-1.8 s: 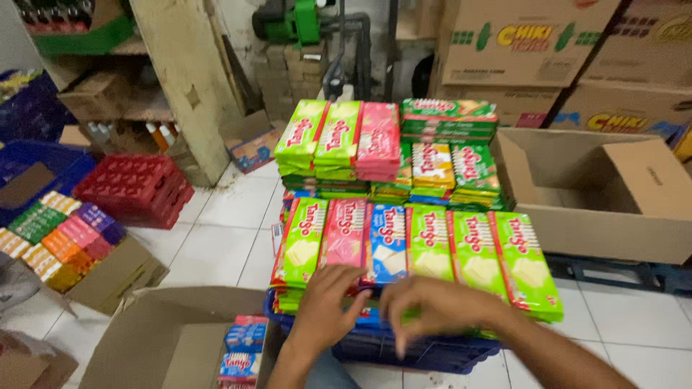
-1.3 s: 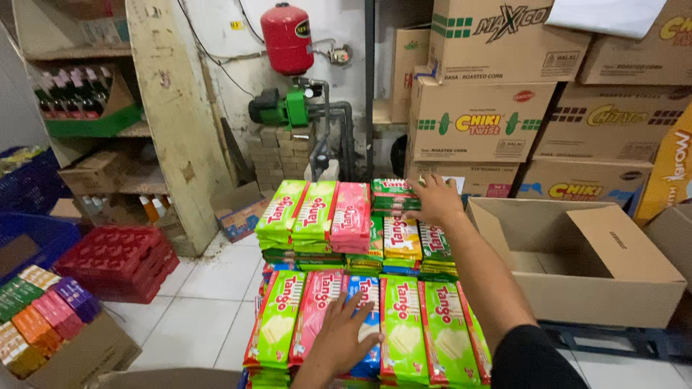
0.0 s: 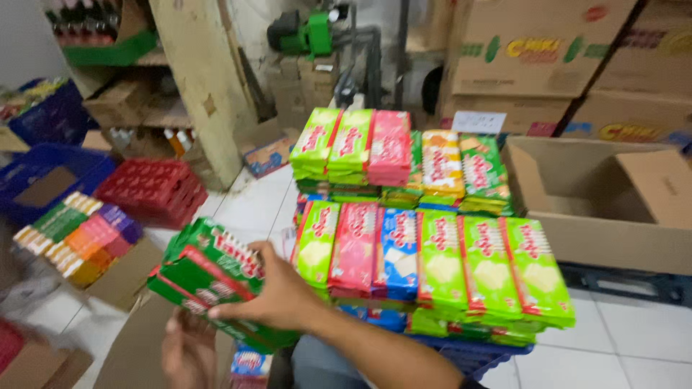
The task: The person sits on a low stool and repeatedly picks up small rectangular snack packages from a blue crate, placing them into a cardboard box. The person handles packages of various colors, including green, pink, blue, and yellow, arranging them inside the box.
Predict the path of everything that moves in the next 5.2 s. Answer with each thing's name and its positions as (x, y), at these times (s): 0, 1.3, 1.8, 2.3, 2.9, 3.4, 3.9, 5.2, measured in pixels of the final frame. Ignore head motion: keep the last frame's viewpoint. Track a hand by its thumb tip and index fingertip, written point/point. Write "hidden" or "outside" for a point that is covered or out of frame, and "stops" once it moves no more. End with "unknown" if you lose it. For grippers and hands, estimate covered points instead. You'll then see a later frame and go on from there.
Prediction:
dark green Tango wafer stack: (222, 283) (260, 320) stops
pink Tango wafer stack: (389, 145) (389, 145) (389, 145) (389, 145) (387, 150) (409, 142) (247, 222) (253, 348)
left hand: (179, 333)/(195, 313) (257, 317)/(258, 335) (241, 354)/(249, 359) (373, 290)/(370, 273) (413, 281)/(395, 248) (406, 272)/(394, 234) (216, 255)/(214, 232) (253, 369)/(250, 376)

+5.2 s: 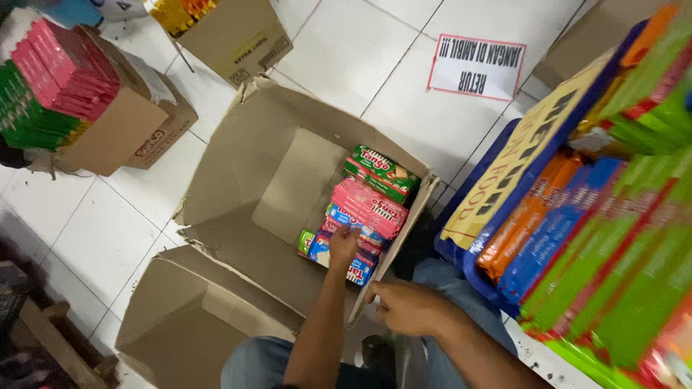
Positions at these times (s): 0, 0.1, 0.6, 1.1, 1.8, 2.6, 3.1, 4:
lime green Tango wafer stack: hidden hidden hidden hidden hidden outside (330, 251) (356, 246)
left hand: (359, 234)/(351, 232) (350, 241)/(348, 236) (538, 358)/(538, 317) outside outside (321, 356)/(304, 290) (339, 254)/(327, 249) (357, 247)/(357, 234)
right hand: (383, 316)/(370, 309) (376, 310)/(377, 315) outside/(435, 360) unknown

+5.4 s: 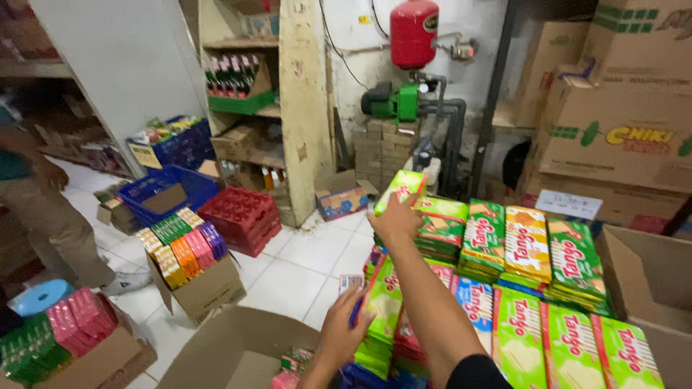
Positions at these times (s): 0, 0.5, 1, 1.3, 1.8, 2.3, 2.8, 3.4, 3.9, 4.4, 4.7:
lime green Tango wafer stack: (401, 193) (345, 182) (219, 359) outside outside stops
dark green Tango wafer stack: (575, 257) (575, 257) (575, 257) (575, 257) (575, 257) (575, 257) (575, 257) (574, 246) (613, 238) (322, 328) outside
left hand: (373, 321)/(368, 299) (248, 363)/(243, 345) (222, 371)/(227, 365) (256, 388)/outside outside outside (443, 336)/(448, 330) (543, 362)/(529, 331) (543, 359)/(528, 323) (323, 342)/(317, 337) (256, 382)/outside
right hand: (370, 218)/(396, 201) (335, 216)/(350, 193) outside/(227, 365) outside/(299, 375) (292, 382)/(293, 374) (301, 380)/(303, 385) (474, 330)/(461, 314) (558, 256)/(577, 270) (598, 253)/(639, 245) (334, 350)/(352, 312) outside

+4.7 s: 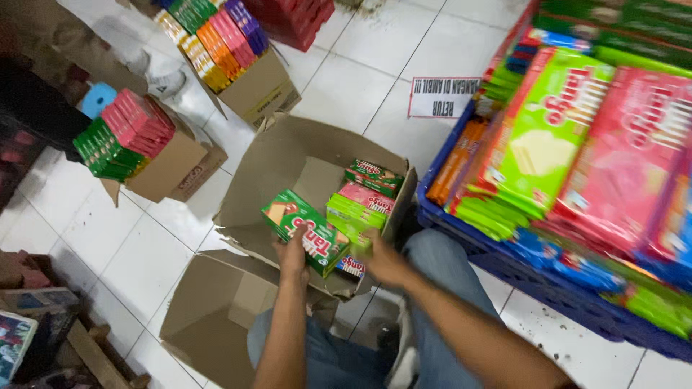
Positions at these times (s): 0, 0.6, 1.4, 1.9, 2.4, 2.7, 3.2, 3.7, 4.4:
dark green Tango wafer stack: (305, 231) (372, 171) (371, 180) stops
yellow Tango wafer pack: outside outside outside outside outside outside outside (297, 268) (343, 222)
left hand: (312, 223)/(285, 238) (372, 171)/(357, 184) (430, 226)/(434, 221) outside outside outside (592, 227)/(584, 133) (295, 263)/(290, 262) (347, 223)/(346, 218)
right hand: (358, 267)/(359, 258) (367, 295)/(364, 299) (422, 344)/(411, 343) outside outside outside outside (367, 230)/(369, 223) (369, 211)/(370, 202)

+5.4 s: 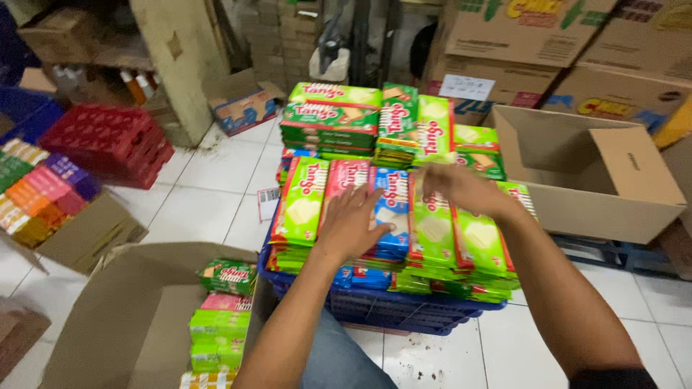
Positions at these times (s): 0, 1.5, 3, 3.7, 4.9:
lime green Tango wafer pack: (432, 128) (216, 239) (187, 382) stops
blue Tango wafer pack: hidden (424, 140) hidden (433, 132) (413, 110)
left hand: (389, 233)/(382, 198) (212, 250)/(203, 235) (213, 328)/(213, 320) (374, 247)/(370, 226) (352, 246)/(349, 217)
right hand: (424, 194)/(417, 200) (244, 260)/(248, 245) (234, 306)/(233, 306) (446, 133)/(463, 132) (405, 107)/(413, 109)

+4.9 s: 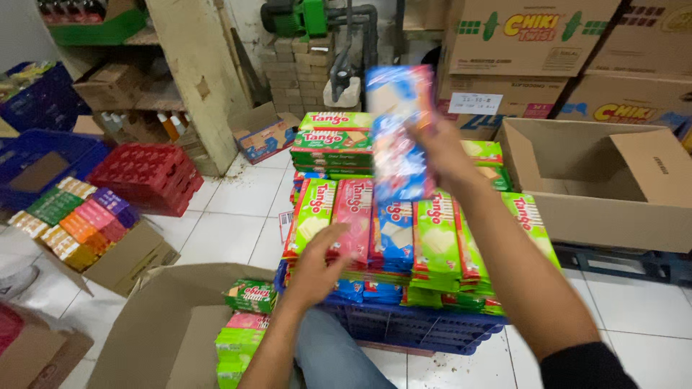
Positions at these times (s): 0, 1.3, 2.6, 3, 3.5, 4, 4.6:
blue Tango wafer pack: (401, 132) outside hidden hidden hidden (229, 363) hidden
dark green Tango wafer stack: hidden hidden (396, 136) (407, 139) (256, 236) (170, 366) (226, 377)
left hand: (350, 260)/(347, 233) outside (371, 244)/(364, 224) (369, 247)/(363, 225) (241, 271)/(249, 252) (189, 353)/(169, 383) (250, 365)/outside
right hand: (388, 130)/(400, 131) (214, 352)/(213, 353) (392, 143)/(413, 152) (409, 140)/(418, 145) (275, 269)/(291, 242) (237, 315)/(239, 313) (228, 313)/(228, 314)

